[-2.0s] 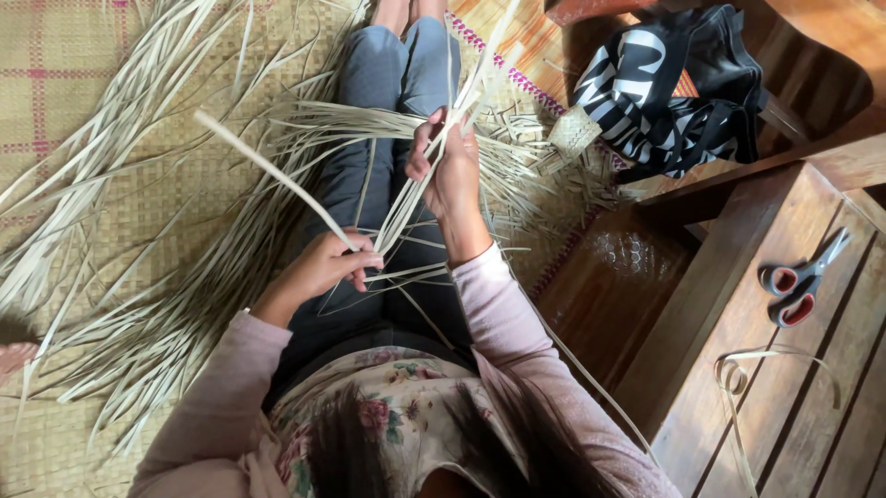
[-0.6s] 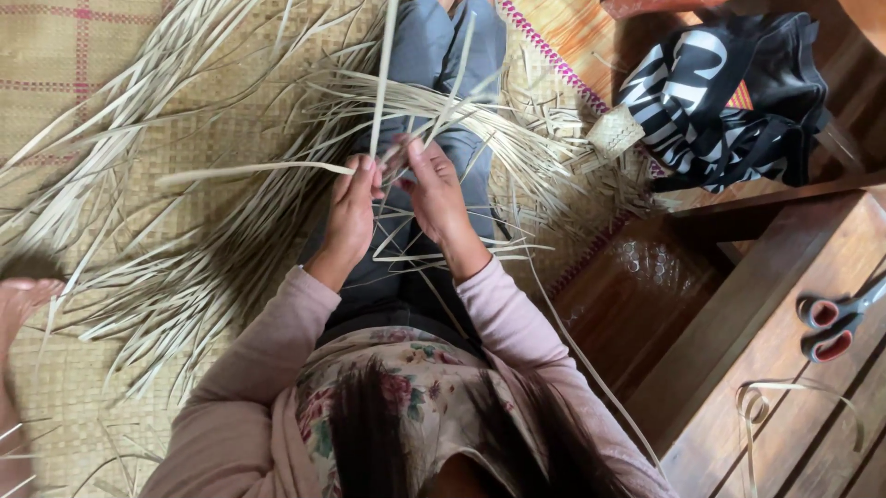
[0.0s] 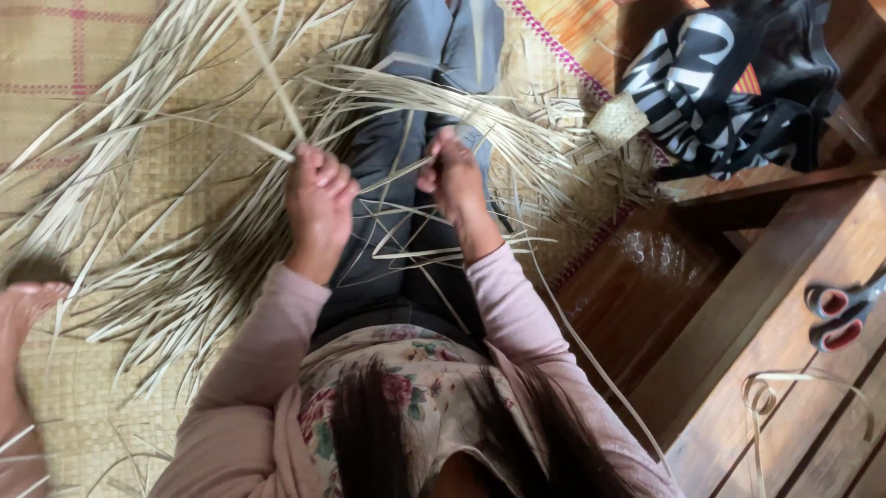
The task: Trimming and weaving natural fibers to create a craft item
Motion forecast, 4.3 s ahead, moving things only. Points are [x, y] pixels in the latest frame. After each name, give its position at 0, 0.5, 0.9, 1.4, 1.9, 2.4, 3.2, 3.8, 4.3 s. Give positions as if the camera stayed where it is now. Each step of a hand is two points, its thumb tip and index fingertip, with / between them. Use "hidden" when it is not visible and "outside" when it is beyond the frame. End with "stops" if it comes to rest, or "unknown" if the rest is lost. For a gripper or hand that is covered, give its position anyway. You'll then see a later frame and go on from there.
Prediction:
handful of pale fiber strips: [381, 180] [390, 160] [386, 154] [350, 145] [472, 103] [467, 142] [406, 110] [433, 156] [485, 157]
left hand: [296, 142]/[311, 171] [221, 170]/[240, 181] [211, 153]/[221, 149] [231, 108]/[229, 91] [445, 136]/[463, 139] [461, 153]/[481, 153] unknown
right hand: [450, 128]/[435, 149] [495, 121]/[485, 126] [510, 121]/[498, 122] [498, 162]/[495, 157] [488, 67]/[469, 53] [496, 79]/[488, 81] [429, 179]/[404, 190] [457, 156]/[436, 158] [524, 140]/[484, 131]

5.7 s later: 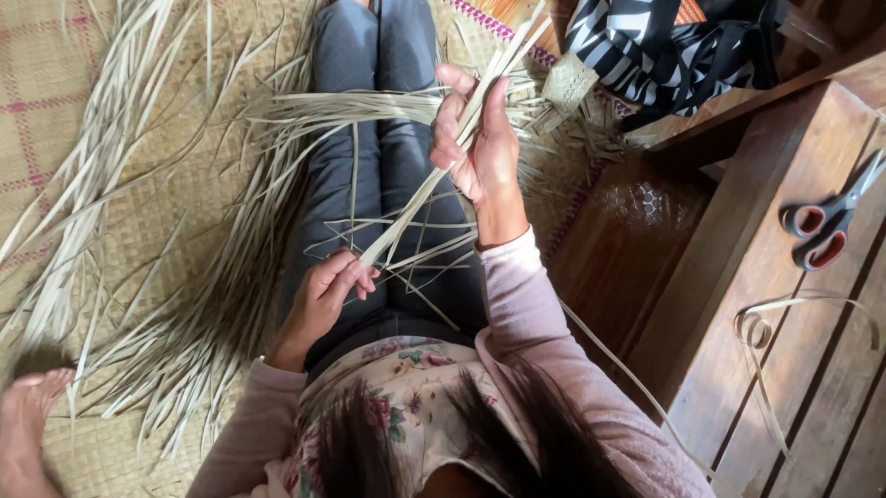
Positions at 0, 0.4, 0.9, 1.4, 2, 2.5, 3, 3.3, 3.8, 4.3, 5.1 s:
handful of pale fiber strips: [436, 173] [435, 173] [438, 183] [353, 184] [353, 184] [403, 107] [325, 159] [334, 172] [384, 164] [460, 155] [469, 171]
left hand: [360, 268]/[370, 281] [360, 271]/[363, 277] [360, 275]/[362, 270] [304, 228]/[307, 236] [330, 223]/[338, 223] [117, 223]/[133, 244] [252, 205]/[260, 212] [313, 197]/[327, 211] [355, 187]/[361, 196] [428, 186]/[425, 191] [375, 218]/[382, 232]
right hand: [508, 80]/[446, 68] [519, 76]/[452, 55] [519, 84]/[483, 89] [488, 98]/[452, 138] [398, 122]/[379, 141] [567, 81]/[558, 65] [418, 152]/[408, 147] [328, 187]/[322, 177] [382, 166]/[392, 172] [439, 166]/[450, 171] [537, 132]/[543, 148]

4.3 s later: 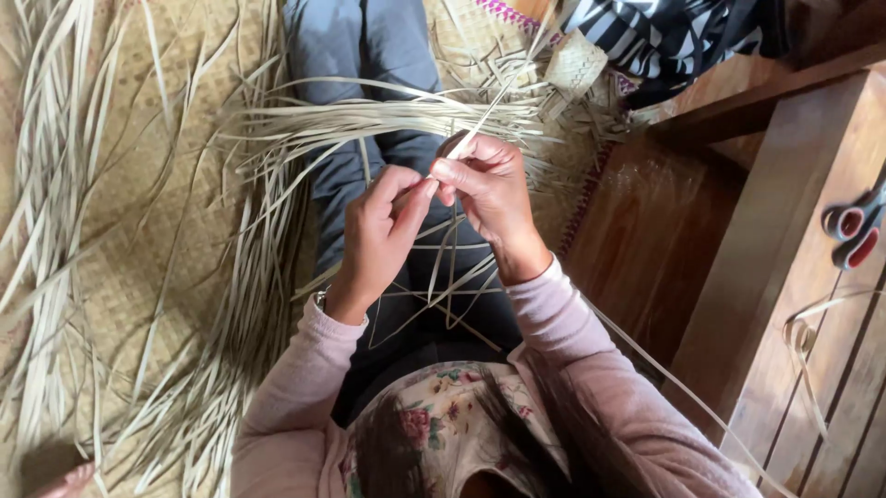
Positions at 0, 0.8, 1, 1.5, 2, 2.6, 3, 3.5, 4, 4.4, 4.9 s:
handful of pale fiber strips: [457, 149] [465, 162] [460, 170] [323, 83] [278, 130] [243, 214] [288, 210] [332, 206] [374, 213] [386, 209] [391, 210]
thin pale fiber strip: hidden hidden hidden hidden hidden hidden [431, 257] [460, 253] [414, 226] [408, 232] [408, 223]
left hand: [428, 188]/[424, 193] [372, 225]/[381, 238] [349, 238]/[360, 248] [311, 88]/[311, 62] [229, 57]/[263, 57] [258, 132]/[275, 134] [283, 196]/[295, 198] [330, 232]/[333, 233] [370, 257]/[369, 266] [382, 257]/[384, 253] [390, 254]/[391, 253]
right hand: [434, 163]/[446, 166] [532, 111]/[540, 128] [548, 104]/[553, 120] [368, 142]/[350, 122] [291, 156]/[277, 174] [311, 301]/[303, 301] [430, 235]/[426, 230] [400, 296]/[402, 292] [409, 268]/[409, 259] [417, 246]/[416, 240] [396, 252]/[402, 250]

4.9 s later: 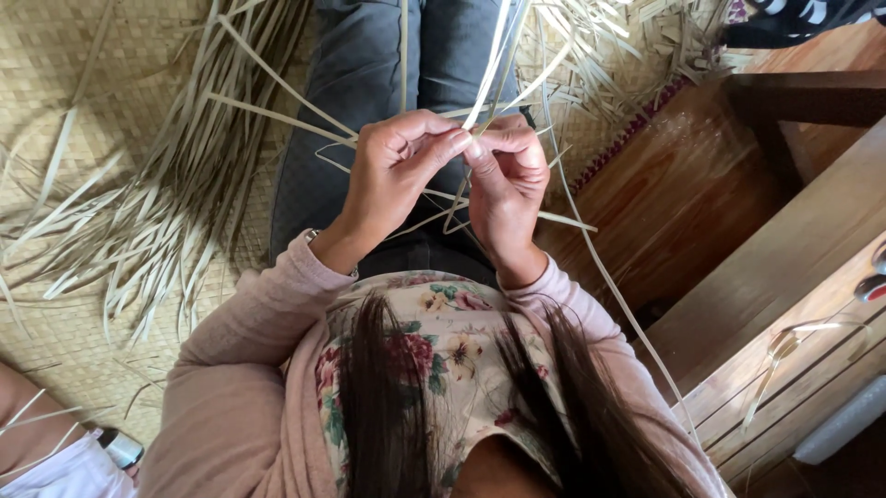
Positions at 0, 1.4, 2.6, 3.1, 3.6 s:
handful of pale fiber strips: [487, 80] [510, 122] [373, 19] [250, 38] [143, 65]
thin pale fiber strip: [505, 108] [628, 101] hidden hidden hidden
left hand: [464, 141]/[462, 140] [419, 185]/[432, 184] [370, 43]/outside outside/[14, 110] [75, 30]/[59, 18]
right hand: [470, 141]/[477, 140] [589, 75]/[580, 63] [403, 48]/[396, 44] [574, 5]/[572, 15] [359, 228]/[372, 225]

